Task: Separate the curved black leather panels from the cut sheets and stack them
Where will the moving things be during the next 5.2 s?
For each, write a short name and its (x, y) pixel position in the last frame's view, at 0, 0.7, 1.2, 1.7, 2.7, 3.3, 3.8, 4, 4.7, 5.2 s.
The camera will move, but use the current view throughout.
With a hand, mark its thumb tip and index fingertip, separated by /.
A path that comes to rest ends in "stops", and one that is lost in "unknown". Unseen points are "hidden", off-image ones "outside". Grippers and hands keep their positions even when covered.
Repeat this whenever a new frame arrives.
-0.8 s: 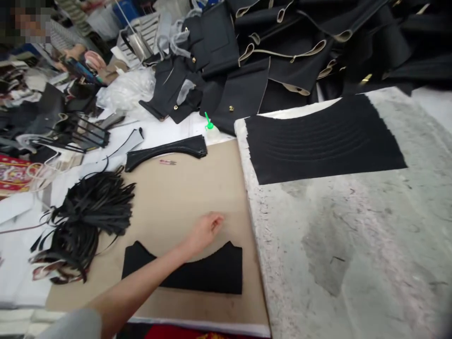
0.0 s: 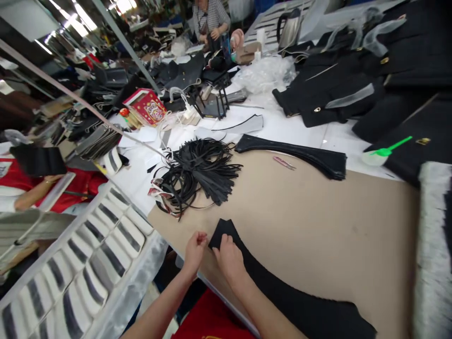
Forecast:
curved black leather panel: (277, 299) (277, 293) hidden hidden (295, 217) (301, 203) (300, 206) (303, 203) (296, 207) (296, 207)
left hand: (209, 238)/(207, 237) (218, 237)/(222, 234) (226, 249)/(231, 232) (254, 225)/(257, 230) (259, 199)/(256, 200) (257, 182)/(254, 182) (252, 188)/(247, 176) (249, 185)/(247, 172) (208, 235)/(210, 235) (210, 235)/(214, 234)
right hand: (219, 247)/(222, 240) (228, 242)/(229, 248) unknown

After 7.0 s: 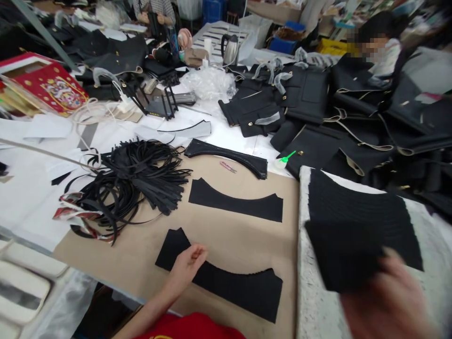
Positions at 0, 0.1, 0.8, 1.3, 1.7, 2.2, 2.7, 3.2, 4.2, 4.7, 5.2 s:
curved black leather panel: (319, 259) (327, 256) (231, 238) (221, 232) (224, 235) (224, 236) (242, 209) (239, 201) stops

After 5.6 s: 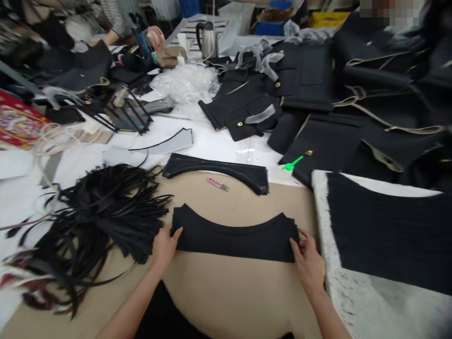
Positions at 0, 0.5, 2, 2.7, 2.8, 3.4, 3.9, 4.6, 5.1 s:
curved black leather panel: (168, 322) (168, 322) outside outside outside hidden hidden outside (212, 335)
left hand: (180, 229)/(178, 231) (183, 232)/(180, 221) (126, 337)/(134, 328) outside/(128, 317) outside/(140, 321) outside outside (155, 325)/(159, 316) (156, 305)/(154, 294)
right hand: (295, 241)/(301, 233) (292, 238)/(299, 232) outside outside outside unknown

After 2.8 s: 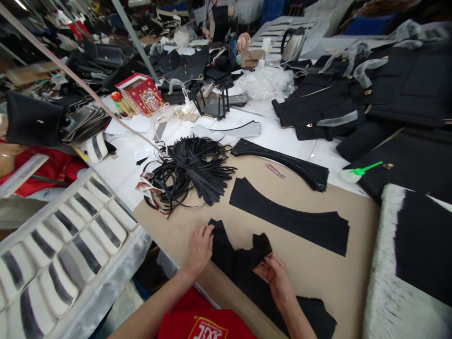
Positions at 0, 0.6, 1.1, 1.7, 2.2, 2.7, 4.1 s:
curved black leather panel: (258, 268) (313, 282) (409, 305) (270, 251) (273, 248) (291, 220) (290, 219)
left hand: (211, 239)/(217, 231) (226, 260)/(231, 255) (270, 255)/(267, 254) (228, 234)/(226, 235) (225, 228)/(221, 223) (246, 197)/(239, 196) (239, 197)/(237, 200)

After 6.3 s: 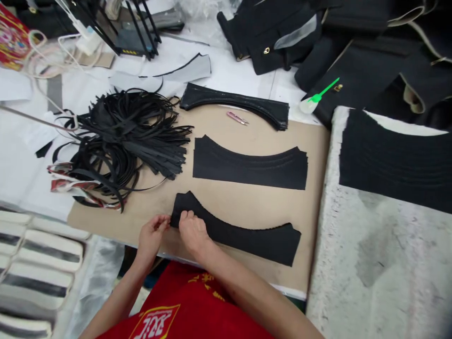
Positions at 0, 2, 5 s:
curved black leather panel: (237, 238) outside hidden
left hand: (169, 222)/(169, 220) (232, 233)/(229, 228) unknown
right hand: (187, 221)/(183, 220) (426, 288)/(397, 274) unknown

